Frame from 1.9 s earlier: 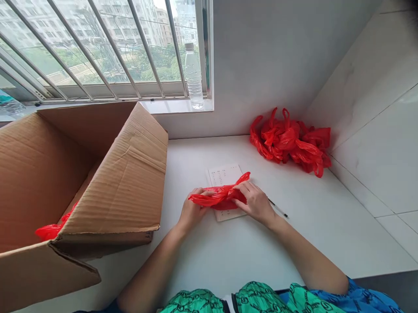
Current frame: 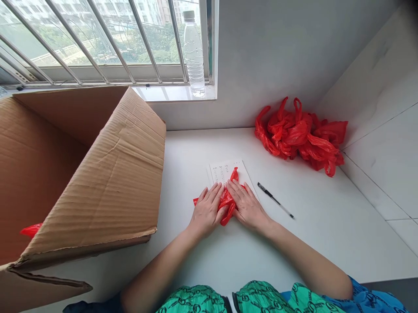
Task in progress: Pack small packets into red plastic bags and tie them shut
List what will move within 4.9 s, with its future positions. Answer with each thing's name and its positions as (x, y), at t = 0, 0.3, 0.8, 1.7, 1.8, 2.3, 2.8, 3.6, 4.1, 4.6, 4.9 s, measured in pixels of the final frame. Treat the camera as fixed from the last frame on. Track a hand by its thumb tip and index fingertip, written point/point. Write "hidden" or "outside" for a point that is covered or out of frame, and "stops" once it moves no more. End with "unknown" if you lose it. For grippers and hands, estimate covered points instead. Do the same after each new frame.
red plastic bag: (226, 201) (226, 201) (226, 201) (220, 204) (221, 205) (225, 205) (234, 194) (238, 207) (235, 199) (229, 189) (229, 204)
left hand: (225, 205)/(226, 187) (225, 205)/(226, 187) (225, 205)/(226, 187) (198, 193)/(211, 191) (194, 192)/(212, 193) (216, 200)/(218, 200) (223, 197)/(224, 185) (210, 205)/(219, 209) (226, 217)/(230, 211) (233, 208)/(229, 216) (220, 206)/(215, 205)
right hand: (231, 205)/(226, 185) (230, 205)/(225, 185) (230, 205)/(225, 185) (239, 197)/(233, 188) (239, 197)/(236, 191) (239, 198)/(233, 195) (249, 194)/(247, 188) (265, 207)/(265, 203) (255, 195)/(247, 180) (238, 207)/(230, 208) (244, 196)/(242, 174)

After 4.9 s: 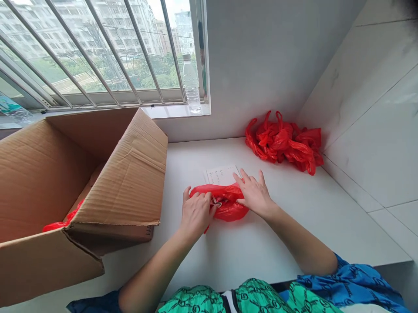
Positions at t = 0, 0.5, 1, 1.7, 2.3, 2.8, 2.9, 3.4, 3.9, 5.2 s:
red plastic bag: (224, 203) (224, 203) (224, 201) (223, 199) (222, 199) (221, 199) (221, 199) (222, 197) stops
small dark red packet: hidden (223, 193) (224, 192) (219, 189) (221, 190) (222, 192) (221, 191) (224, 195) (228, 185) (219, 198)
left hand: (216, 204)/(211, 203) (213, 211)/(219, 189) (217, 207)/(218, 192) (215, 198)/(215, 185) (209, 196)/(212, 194) (209, 206)/(213, 193) (210, 204)/(214, 192) (210, 199)/(212, 196) (218, 202)/(217, 197) (209, 196)/(207, 203)
right hand: (238, 196)/(234, 176) (230, 203)/(224, 189) (229, 191)/(225, 189) (228, 191)/(222, 185) (229, 190)/(226, 190) (231, 190)/(227, 193) (226, 195)/(224, 197) (232, 194)/(228, 193) (231, 186)/(226, 185) (222, 196)/(217, 198)

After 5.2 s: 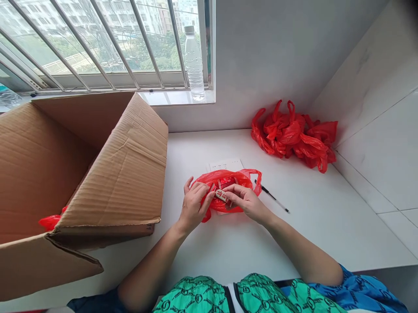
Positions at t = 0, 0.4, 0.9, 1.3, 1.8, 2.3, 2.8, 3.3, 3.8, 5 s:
red plastic bag: (225, 191) (226, 193) (222, 190) (223, 190) (223, 193) (225, 190) (231, 188) (237, 187) (230, 192) (221, 196)
small dark red packet: (223, 196) (233, 178) (224, 190) (226, 189) (228, 188) (230, 187) hidden hidden hidden hidden
left hand: (212, 193)/(210, 200) (211, 193)/(213, 194) (212, 197)/(214, 191) unknown
right hand: (227, 193)/(221, 195) (241, 185)/(236, 177) (228, 198)/(223, 194) (226, 195)/(222, 186) (228, 191)/(228, 190) (258, 172)/(262, 174) (278, 147)/(275, 156) (250, 158)/(249, 125) (240, 161)/(226, 164) (251, 198)/(249, 178)

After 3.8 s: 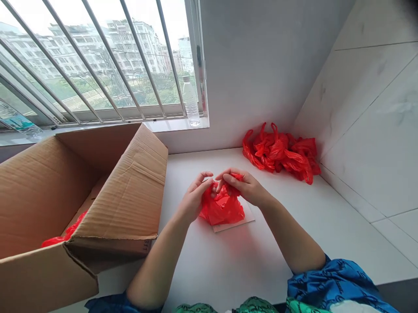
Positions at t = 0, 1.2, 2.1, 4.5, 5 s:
red plastic bag: (221, 204) (217, 211) (215, 215) (31, 256) (57, 230)
left hand: (214, 179)/(214, 177) (196, 203)/(195, 189) (219, 214)/(216, 197) (28, 223)/(34, 220) unknown
right hand: (226, 176)/(216, 180) (245, 212)/(242, 192) (218, 217)/(214, 197) unknown

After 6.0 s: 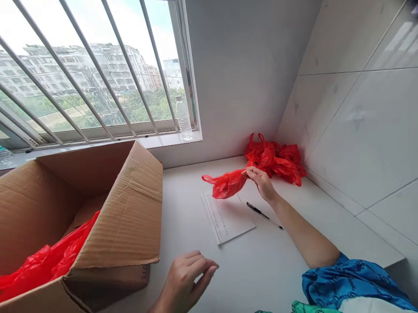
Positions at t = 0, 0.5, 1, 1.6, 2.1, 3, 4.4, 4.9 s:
red plastic bag: (228, 183) (228, 225) (231, 223) (222, 214) (231, 217) (227, 225) (226, 220) (223, 224)
left hand: (212, 266)/(217, 270) (218, 218)/(218, 209) (229, 228)/(228, 230) (197, 207)/(196, 206) (226, 223)/(228, 222) (206, 231)/(216, 238) (215, 231)/(209, 215) (214, 225)/(211, 218)
right hand: (247, 172)/(242, 176) (241, 210)/(247, 212) (239, 224)/(247, 219) (249, 204)/(250, 204) (237, 222)/(238, 220) (239, 227)/(235, 227) (239, 206)/(238, 200) (229, 215)/(222, 209)

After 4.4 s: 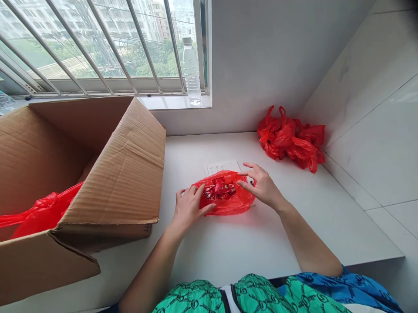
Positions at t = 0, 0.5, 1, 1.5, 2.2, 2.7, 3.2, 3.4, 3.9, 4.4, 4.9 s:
dark red square packet: (229, 190) hidden hidden hidden hidden hidden (231, 189) (231, 187) (240, 177) (222, 188) (231, 184)
left hand: (211, 202)/(207, 187) (211, 197)/(209, 190) (215, 194)/(208, 185) (207, 188)/(208, 193) (207, 189)/(211, 186) (209, 191)/(209, 189) (206, 193)/(204, 184) (207, 194)/(206, 189) (206, 194)/(205, 189) (218, 196)/(215, 204) (224, 208)/(225, 203)
right hand: (240, 184)/(239, 177) (227, 190)/(221, 183) (219, 198)/(218, 196) (225, 191)/(226, 203) (221, 195)/(220, 196) (228, 188)/(223, 185) (237, 193)/(238, 189) (236, 190)/(236, 185) (244, 177)/(240, 176) (229, 190)/(227, 192) (240, 183)/(235, 184)

